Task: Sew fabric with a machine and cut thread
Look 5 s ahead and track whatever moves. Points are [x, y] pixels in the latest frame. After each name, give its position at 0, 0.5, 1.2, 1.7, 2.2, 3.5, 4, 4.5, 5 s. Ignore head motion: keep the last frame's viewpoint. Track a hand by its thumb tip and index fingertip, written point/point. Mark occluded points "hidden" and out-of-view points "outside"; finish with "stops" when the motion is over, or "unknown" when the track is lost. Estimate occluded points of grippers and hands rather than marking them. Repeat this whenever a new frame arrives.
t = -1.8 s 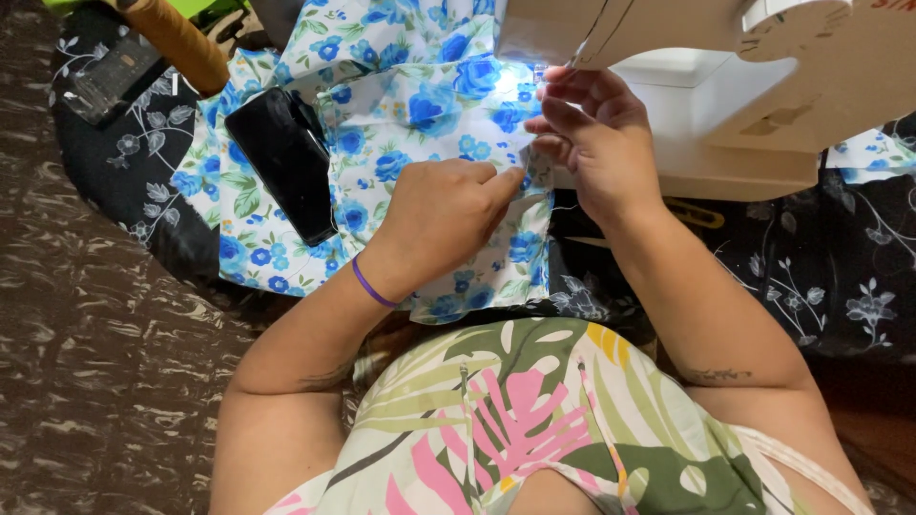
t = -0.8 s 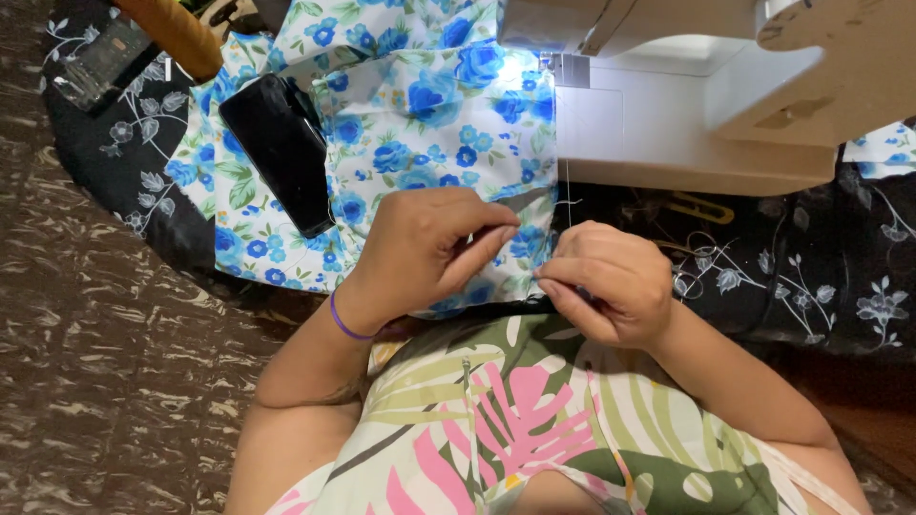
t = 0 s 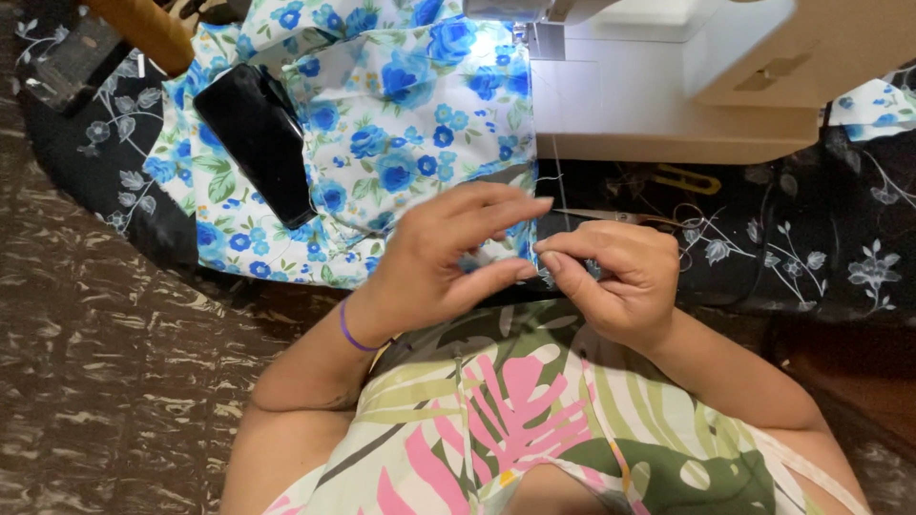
yellow thread snips: [680, 177] [680, 177] [668, 197] [662, 208] [556, 260] [638, 226] [741, 210] stops
white sewing thread: [560, 179] [555, 254] [548, 239] [538, 226] [518, 235] [547, 217] [530, 165] [529, 222] [576, 102]
left hand: [534, 264]/[548, 205] [556, 251]/[567, 242] [555, 236]/[556, 233] [541, 222]/[545, 220] [527, 207]/[532, 199] [542, 212]/[552, 209] [563, 222]/[570, 222] [512, 235]/[521, 231] [396, 100]/[375, 94]
right hand: [549, 251]/[536, 252] [577, 264]/[569, 264] [665, 175]/[676, 170] [667, 236]/[669, 205] [568, 267]/[544, 256] [649, 240]/[638, 218] [596, 208]/[546, 182] [526, 244]/[515, 232] [577, 100]/[580, 106]

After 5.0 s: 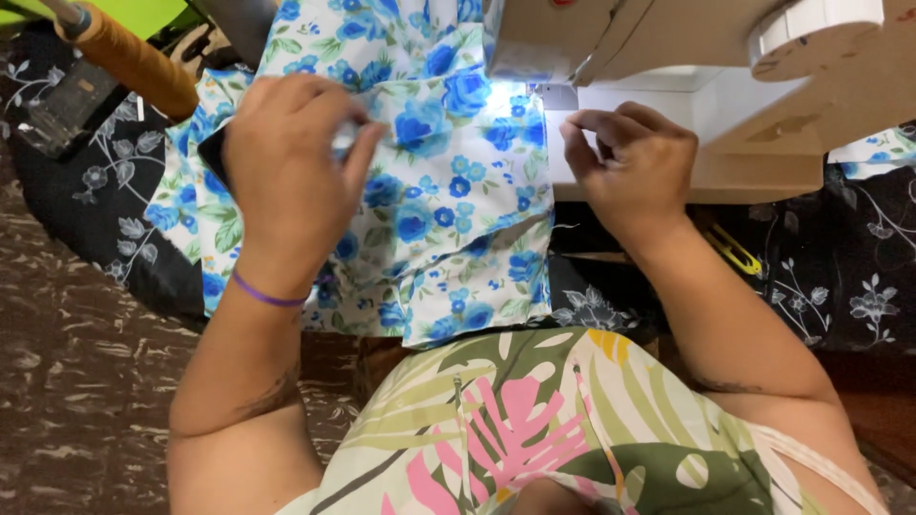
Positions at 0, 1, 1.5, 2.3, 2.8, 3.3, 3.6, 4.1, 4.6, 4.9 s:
left hand: [390, 124]/[368, 118] [548, 66]/[521, 89] [544, 64]/[522, 85] [538, 63]/[519, 88] [532, 65]/[519, 90] [543, 64]/[525, 89] [543, 66]/[525, 89] [545, 63]/[524, 87] [556, 54]/[524, 85] [554, 56]/[522, 83]
right hand: [568, 122]/[571, 128] [601, 118]/[600, 137] [603, 117]/[602, 134] [609, 126]/[607, 153] [601, 106]/[603, 132] [601, 106]/[605, 131] [601, 103]/[604, 132] [598, 96]/[616, 151] [614, 92]/[624, 148] [620, 97]/[624, 149]

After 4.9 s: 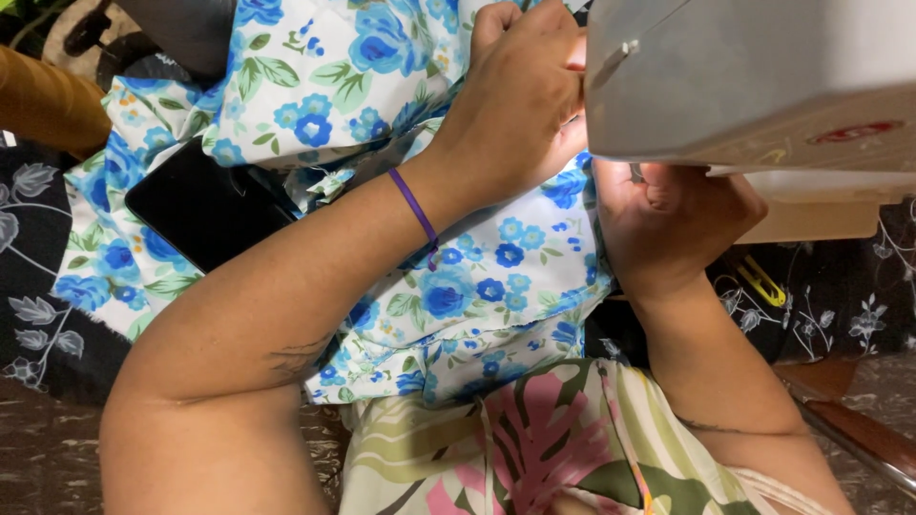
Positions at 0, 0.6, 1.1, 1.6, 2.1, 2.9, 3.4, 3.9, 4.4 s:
blue floral fabric: [462, 232] [462, 232] [462, 232] [462, 232] [462, 232] [462, 232] [482, 255] [442, 214] [434, 193]
left hand: [585, 85]/[548, 124] [588, 87]/[551, 127] [592, 86]/[562, 122] [582, 81]/[572, 117] [574, 79]/[592, 72] [529, 80]/[532, 91] [537, 191]/[500, 193] [462, 35]/[459, 60] [459, 30]/[487, 20]
right hand: [648, 127]/[653, 197] [645, 120]/[650, 188] [640, 117]/[648, 183] [645, 130]/[646, 191] [652, 147]/[645, 207] [637, 175]/[658, 208] [559, 209]/[596, 223] [536, 200]/[538, 157] [585, 73]/[587, 106]

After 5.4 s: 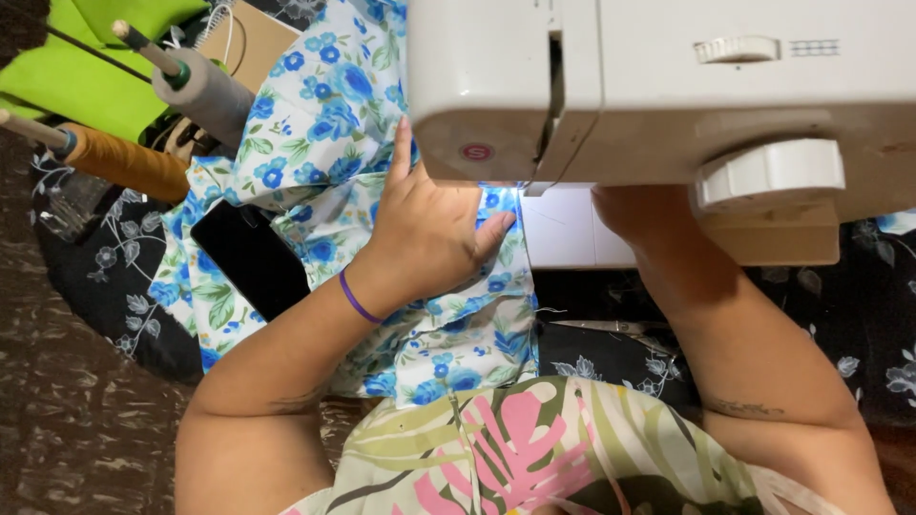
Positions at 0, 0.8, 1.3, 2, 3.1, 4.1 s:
blue floral fabric: [408, 229] [402, 240] [425, 258] [440, 277] [447, 279] [435, 274]
left hand: [513, 217]/[470, 194] [512, 239]/[469, 215] [512, 273]/[537, 251] [513, 279]/[525, 291] [488, 278]/[510, 287] [523, 297]/[532, 273]
right hand: [597, 176]/[599, 184] [569, 150]/[572, 150] [536, 318]/[559, 315] [536, 277]/[547, 267] [568, 202]/[582, 216] [536, 269]/[546, 272]

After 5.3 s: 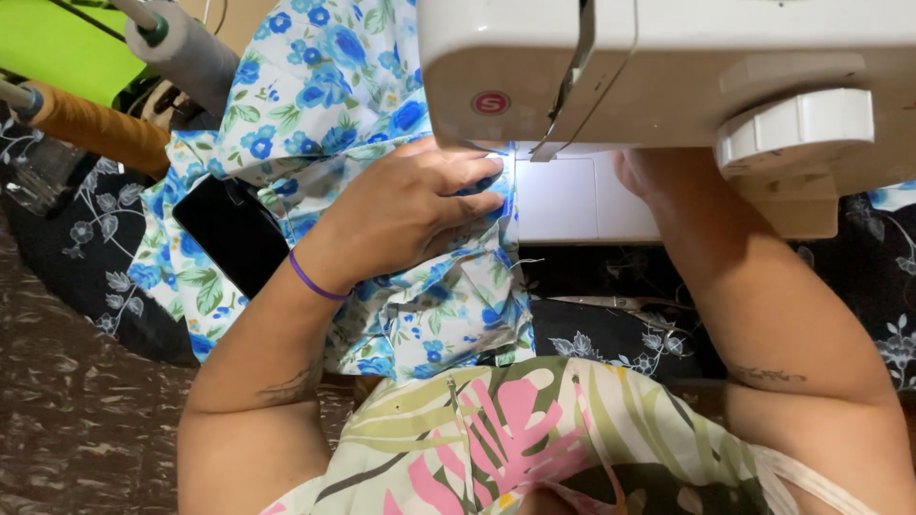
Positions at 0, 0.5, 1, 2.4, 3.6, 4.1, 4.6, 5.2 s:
blue floral fabric: [401, 207] [395, 208] [395, 175] stops
left hand: [487, 217]/[502, 200] [490, 231]/[488, 210] [492, 241]/[491, 230] [496, 173]/[484, 149] [509, 180]/[485, 162] [512, 179]/[482, 169] [511, 176]/[473, 171] [512, 177]/[480, 158]
right hand: [575, 150]/[590, 172] [557, 223]/[567, 235] [507, 241]/[507, 232] [508, 238]/[504, 242] [514, 226]/[511, 209] [510, 230]/[514, 209] [512, 226]/[513, 201] [511, 225]/[512, 198]

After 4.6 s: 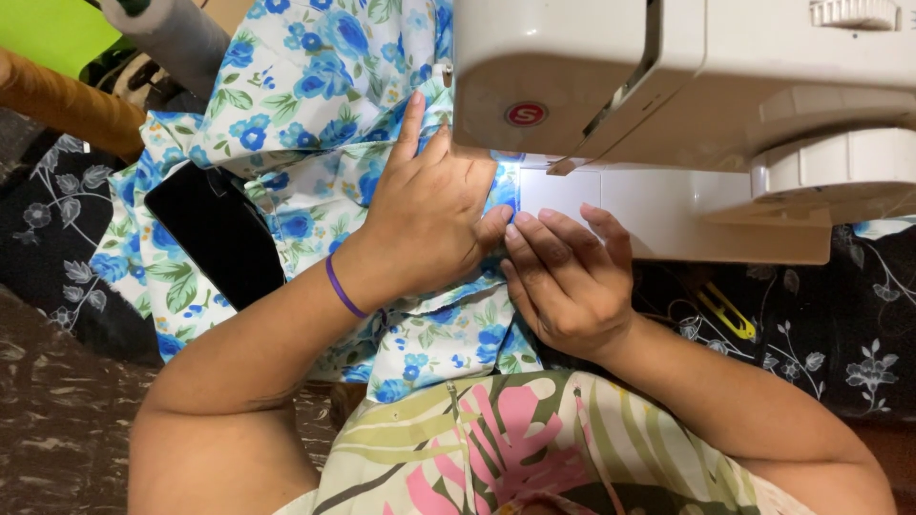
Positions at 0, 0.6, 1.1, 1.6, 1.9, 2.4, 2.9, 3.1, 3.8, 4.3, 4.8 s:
blue floral fabric: [394, 200] [390, 201] [389, 195] [389, 192] [388, 187] [391, 185] [389, 184] [397, 187] [420, 165] [421, 165] [425, 180]
left hand: [510, 205]/[470, 196] [510, 205]/[478, 181] [511, 195]/[510, 158] [502, 176]/[495, 157] [509, 164]/[539, 133] [509, 151]/[508, 106] [510, 161]/[470, 143] [513, 188]/[466, 181] [527, 192]/[503, 120] [536, 204]/[509, 107] [541, 198]/[515, 94]
right hand: [509, 260]/[512, 234] [509, 259]/[510, 230] [507, 251]/[512, 220] [509, 239]/[512, 205] [512, 230]/[511, 198] [513, 213]/[511, 184] [512, 231]/[515, 203] [508, 260]/[519, 236] [527, 253]/[521, 228] [512, 247]/[515, 247] [525, 292]/[523, 299]

